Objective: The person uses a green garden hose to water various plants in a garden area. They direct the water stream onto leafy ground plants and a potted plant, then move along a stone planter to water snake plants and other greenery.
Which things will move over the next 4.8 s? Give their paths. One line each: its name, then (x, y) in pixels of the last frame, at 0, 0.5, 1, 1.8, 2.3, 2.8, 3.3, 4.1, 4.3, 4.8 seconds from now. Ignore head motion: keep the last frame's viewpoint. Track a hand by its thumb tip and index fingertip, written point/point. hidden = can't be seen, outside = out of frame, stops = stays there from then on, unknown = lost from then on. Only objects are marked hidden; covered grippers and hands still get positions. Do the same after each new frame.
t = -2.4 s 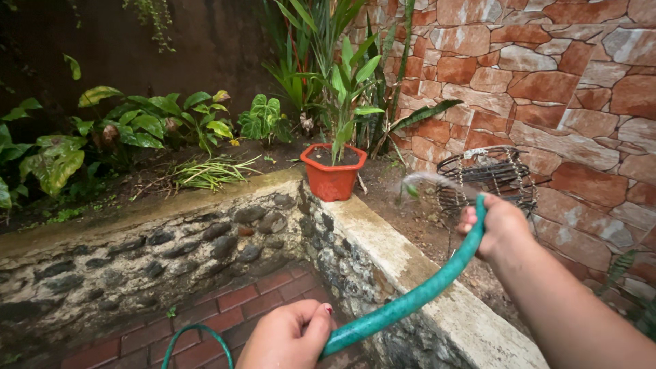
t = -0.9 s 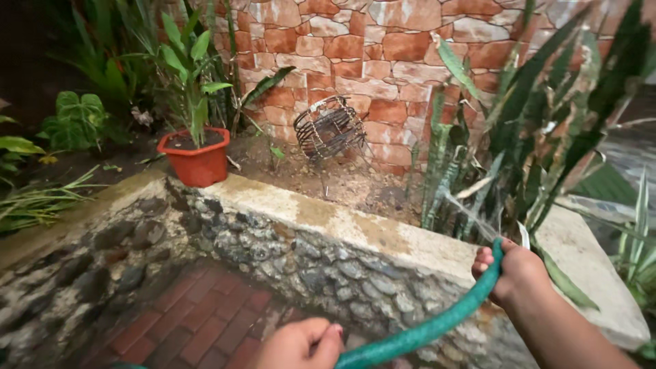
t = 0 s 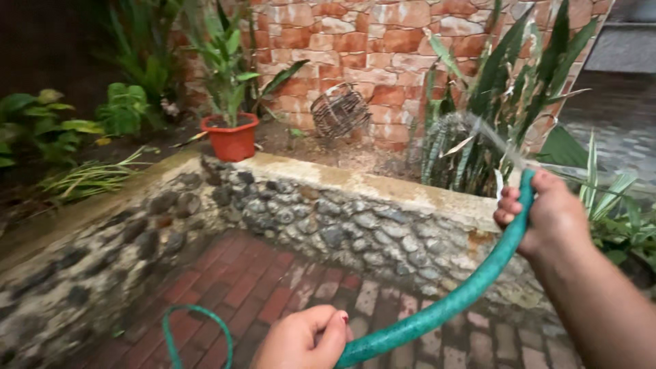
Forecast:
green garden hose: (461, 297) outside outside outside outside outside outside outside outside outside
left hand: (340, 324)/(337, 345) outside outside outside outside outside outside outside outside outside
right hand: (536, 179)/(528, 181) (515, 245)/(506, 243) (562, 245)/(549, 246) (564, 291)/(552, 290) (557, 292)/(547, 288) (549, 289)/(538, 288) (559, 294)/(549, 292) outside/(636, 256) (610, 285)/(592, 274) (584, 301)/(575, 304)

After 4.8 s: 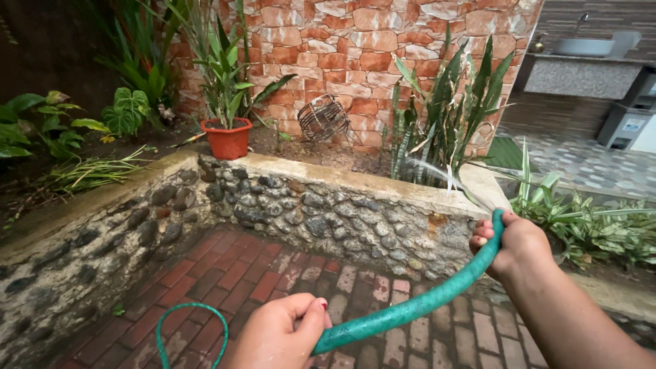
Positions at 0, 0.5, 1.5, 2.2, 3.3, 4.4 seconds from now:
green garden hose: (433, 300) (435, 306) (462, 314) (485, 317) (526, 325) (528, 351)
left hand: (322, 306)/(321, 333) (325, 310)/(325, 338) (353, 313)/(352, 338) (374, 315)/(372, 341) (398, 339)/(398, 365) (407, 351)/outside
right hand: (504, 214)/(498, 215) (504, 227)/(498, 226) (540, 240)/(534, 239) (564, 241)/(557, 239) (625, 188)/(614, 185) (616, 246)/(606, 246)

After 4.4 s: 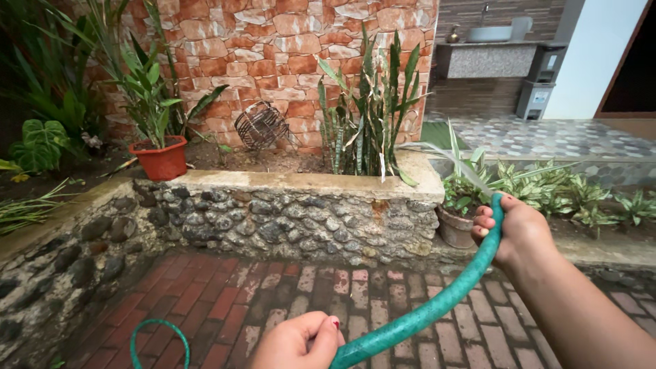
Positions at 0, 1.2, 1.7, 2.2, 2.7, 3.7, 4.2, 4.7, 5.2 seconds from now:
green garden hose: (443, 302) (433, 306) (434, 289) (435, 279) (436, 262) (417, 272) (418, 278) (426, 271) (417, 276)
left hand: (337, 326)/(338, 350) (324, 335)/(324, 359) (317, 329)/(321, 354) (321, 322)/(325, 346) (315, 318)/(319, 343) (307, 326)/(312, 351) (307, 323)/(311, 346) (307, 322)/(309, 344) (311, 320)/(317, 344)
right hand: (505, 198)/(497, 199) (489, 197)/(483, 198) (493, 154)/(483, 153) (488, 143)/(481, 142) (492, 116)/(482, 113) (450, 125)/(445, 123) (470, 153)/(463, 154) (475, 138)/(466, 137) (460, 153)/(456, 156)

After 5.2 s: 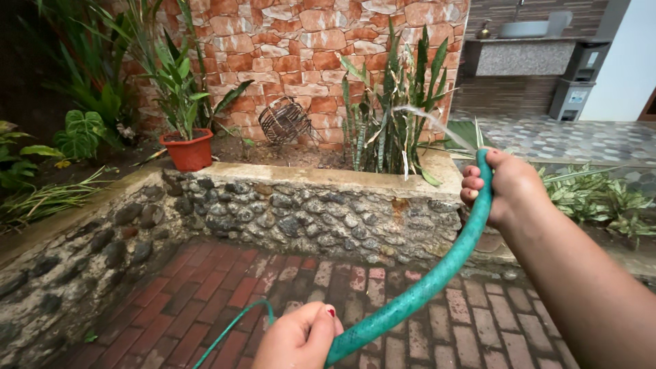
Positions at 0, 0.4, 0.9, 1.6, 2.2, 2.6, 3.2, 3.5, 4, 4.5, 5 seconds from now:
green garden hose: (439, 277) (436, 294) (449, 283) (448, 299) (450, 300) (449, 301) (442, 303) (444, 301) (436, 295) (407, 315) (385, 314)
left hand: (329, 313)/(335, 337) (332, 323)/(338, 345) (340, 319)/(345, 344) (345, 323)/(349, 348) (347, 322)/(352, 347) (346, 324)/(350, 348) (344, 327)/(348, 352) (344, 328)/(348, 353) (330, 339)/(337, 359) (290, 362)/outside outside
right hand: (490, 153)/(485, 156) (479, 173)/(472, 174) (499, 150)/(490, 153) (496, 187)/(492, 191) (500, 190)/(494, 194) (495, 190)/(490, 193) (485, 194)/(480, 198) (485, 194)/(478, 198) (478, 175)/(473, 179) (458, 172)/(445, 183) (441, 173)/(427, 183)

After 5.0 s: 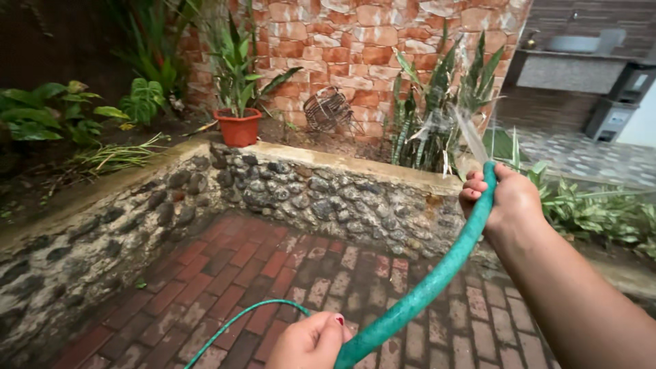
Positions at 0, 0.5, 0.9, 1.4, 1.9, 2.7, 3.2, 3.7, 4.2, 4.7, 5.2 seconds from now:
green garden hose: (439, 280) (445, 278) (453, 278) (458, 275) (467, 263) (480, 258) (480, 255) (478, 254) (474, 260) (463, 268) (456, 273)
left hand: (337, 321)/(344, 342) (346, 321)/(352, 344) (348, 320)/(354, 345) (348, 319)/(354, 343) (348, 315)/(355, 339) (359, 303)/(365, 328) (359, 304)/(366, 329) (357, 304)/(364, 330) (355, 307)/(361, 332) (351, 307)/(358, 332) (351, 308)/(356, 332)
right hand: (497, 165)/(483, 172) (498, 165)/(487, 170) (513, 163)/(504, 166) (519, 151)/(507, 155) (540, 118)/(530, 116) (557, 110)/(549, 110) (557, 103)/(548, 101) (553, 107)/(543, 107) (543, 119)/(531, 123) (527, 140)/(512, 147) (516, 150)/(503, 158)

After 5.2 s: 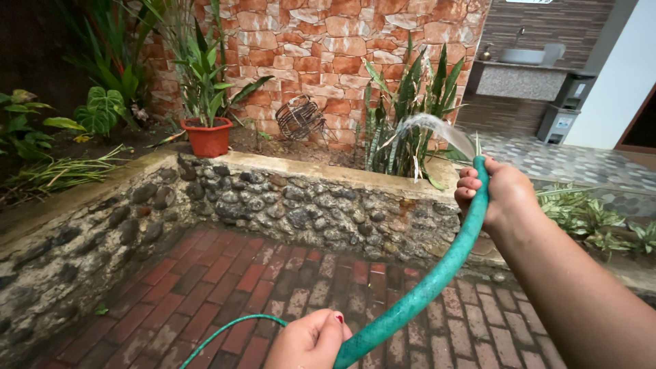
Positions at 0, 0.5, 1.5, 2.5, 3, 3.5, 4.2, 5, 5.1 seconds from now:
green garden hose: (439, 278) (435, 278) (433, 280) (431, 274) (443, 245) (430, 259) (440, 268) (438, 282) (437, 282)
right hand: (489, 158)/(478, 165) (482, 156)/(470, 160) (474, 159)/(466, 165) (464, 147)/(458, 155) (485, 78)/(468, 80) (461, 113)/(454, 116) (487, 133)/(479, 136) (469, 152)/(464, 160) (467, 152)/(463, 160)

